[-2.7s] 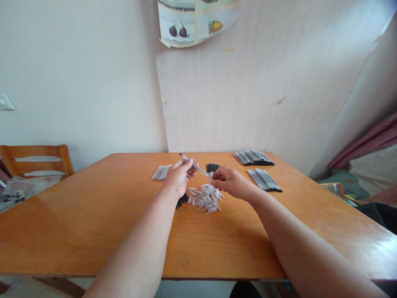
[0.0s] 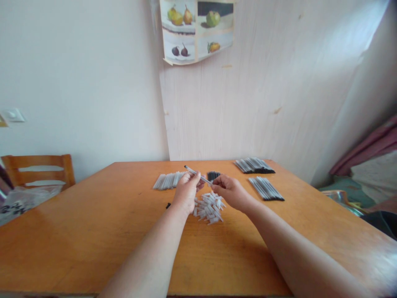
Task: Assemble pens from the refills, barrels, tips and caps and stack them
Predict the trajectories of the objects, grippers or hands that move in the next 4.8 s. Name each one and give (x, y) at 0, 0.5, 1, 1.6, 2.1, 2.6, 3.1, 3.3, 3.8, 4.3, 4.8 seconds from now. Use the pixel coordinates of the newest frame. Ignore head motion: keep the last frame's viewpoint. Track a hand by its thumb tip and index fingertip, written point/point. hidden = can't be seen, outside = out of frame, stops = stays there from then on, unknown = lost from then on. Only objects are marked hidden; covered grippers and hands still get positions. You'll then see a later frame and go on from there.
clear pen with black end cap: (200, 176) (207, 176) (214, 182) (258, 167) hidden hidden hidden hidden hidden hidden hidden
left hand: (201, 172)/(200, 176) (209, 181)/(210, 177) (208, 185)/(211, 182) (200, 178)/(198, 170) (198, 176)/(196, 171) (198, 176)/(197, 172) (199, 175)/(197, 171) (198, 176)/(197, 171) (197, 175)/(195, 171) (182, 170)/(182, 168) (168, 170)/(168, 167)
right hand: (213, 187)/(214, 189) (222, 173)/(222, 178) (220, 186)/(224, 191) (253, 169)/(255, 174) (274, 185)/(275, 191) (274, 190)/(275, 193) (273, 195)/(275, 197) (272, 194)/(274, 197) (282, 192)/(280, 194) (267, 188)/(267, 191) (261, 189)/(262, 191)

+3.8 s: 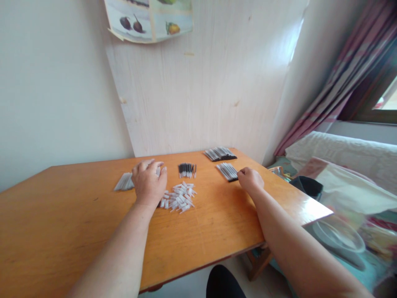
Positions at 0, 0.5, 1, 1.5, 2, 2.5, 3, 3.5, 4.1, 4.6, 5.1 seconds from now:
clear pen barrel: hidden hidden hidden hidden hidden hidden hidden (157, 175) (159, 168) (159, 176) (147, 175)
left hand: (164, 168)/(163, 165) (148, 166)/(147, 164) (130, 167)/(130, 165) (120, 177)/(120, 175) (124, 177)/(125, 176) (123, 177)/(124, 177) (123, 177)/(125, 177) (124, 178)/(126, 177) (134, 176)/(135, 172) (152, 181)/(153, 182) (146, 180)/(147, 177)
right hand: (241, 174)/(240, 176) (230, 172)/(230, 175) (225, 174)/(226, 176) (219, 173)/(221, 176) (179, 176)/(181, 178) (160, 184)/(161, 175) (160, 183)/(163, 179) (160, 182)/(164, 180) (169, 170)/(172, 175) (169, 169)/(169, 177) (200, 175)/(201, 177)

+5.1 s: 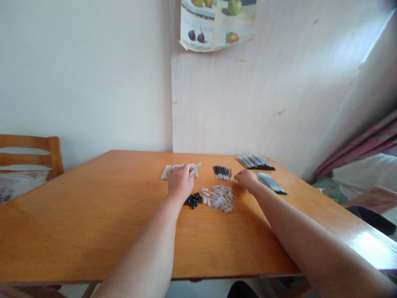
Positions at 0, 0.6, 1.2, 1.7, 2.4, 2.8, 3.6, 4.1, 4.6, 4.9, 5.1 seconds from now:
clear pen barrel: (193, 169) (194, 168) (194, 167) (193, 166) (195, 167) (194, 166) (194, 165) (195, 165) (197, 170) (199, 174) (201, 175)
black ink refill: (231, 174) (231, 174) (233, 168) (235, 163) (224, 155) (223, 158) (221, 163) (220, 164) (209, 169) (208, 172) (209, 174)
left hand: (192, 173)/(192, 171) (192, 172)/(191, 171) (192, 172)/(192, 171) (192, 172)/(192, 170) (194, 170)/(197, 166) (193, 170)/(196, 166) (192, 170)/(195, 166) (192, 171)/(195, 167) (195, 174)/(199, 170) (198, 176)/(202, 174) (202, 177)/(205, 176)
right hand: (236, 178)/(237, 180) (232, 180)/(235, 181) (236, 180)/(238, 182) (239, 173)/(239, 178) (241, 162)/(240, 163) (240, 163)/(239, 164) (238, 165)/(238, 167) (238, 166)/(236, 168) (238, 166)/(239, 169) stops

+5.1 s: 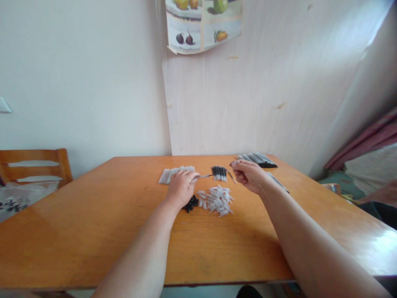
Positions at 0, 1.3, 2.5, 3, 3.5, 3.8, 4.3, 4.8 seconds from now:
small black end cap: hidden hidden hidden hidden (207, 184) (214, 173) stops
left hand: (196, 180)/(200, 178) (198, 180)/(202, 177) (192, 177)/(196, 172) (191, 175)/(196, 171) (193, 177)/(197, 173) (196, 178)/(200, 176) (199, 179)/(202, 178) (200, 180)/(203, 178)
right hand: (232, 167)/(235, 167) (227, 179)/(230, 180) (204, 200)/(202, 199) (200, 207)/(199, 206) (208, 186)/(209, 186) (217, 175)/(217, 173) (215, 177)/(215, 175) (216, 178)/(215, 176)

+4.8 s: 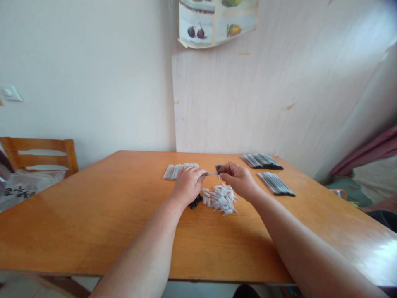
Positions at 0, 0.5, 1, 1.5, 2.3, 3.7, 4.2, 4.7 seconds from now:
clear pen barrel: (207, 174) (207, 175) (207, 175) (208, 176) (207, 168) (193, 217) (189, 277) (184, 287)
small black end cap: (219, 173) (219, 174) (219, 174) (219, 175) (211, 158) (177, 202) (163, 258) hidden
left hand: (205, 177)/(208, 176) (205, 177)/(208, 176) (206, 178)/(209, 177) (206, 178)/(209, 178) (206, 173)/(209, 170) (171, 198)/(178, 198) (160, 261)/(163, 251) (156, 265)/(157, 256)
right hand: (222, 176)/(221, 174) (221, 176)/(221, 175) (221, 176)/(221, 175) (222, 175)/(222, 178) (225, 166)/(223, 176) (206, 238)/(210, 237) outside outside

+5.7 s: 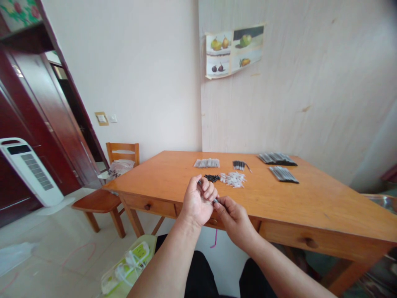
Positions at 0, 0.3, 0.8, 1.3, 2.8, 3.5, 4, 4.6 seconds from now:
clear pen barrel: (210, 195) (210, 194) (211, 191) (213, 190) (219, 191) (220, 190) (220, 188) (221, 186)
small black end cap: hidden hidden (201, 179) (202, 179) (210, 177) (211, 176) (211, 176) hidden
left hand: (202, 175)/(203, 191) (205, 175)/(203, 191) (200, 175)/(212, 182) (200, 175)/(204, 178) (216, 181)/(213, 175) (216, 182)/(212, 174) (219, 182)/(212, 172) (213, 175)/(213, 174)
right hand: (217, 206)/(215, 208) (218, 206)/(216, 209) (221, 202)/(220, 207) (222, 201)/(221, 204) (227, 201)/(224, 209) (228, 199)/(222, 206) (229, 195)/(222, 206) (227, 198)/(229, 202)

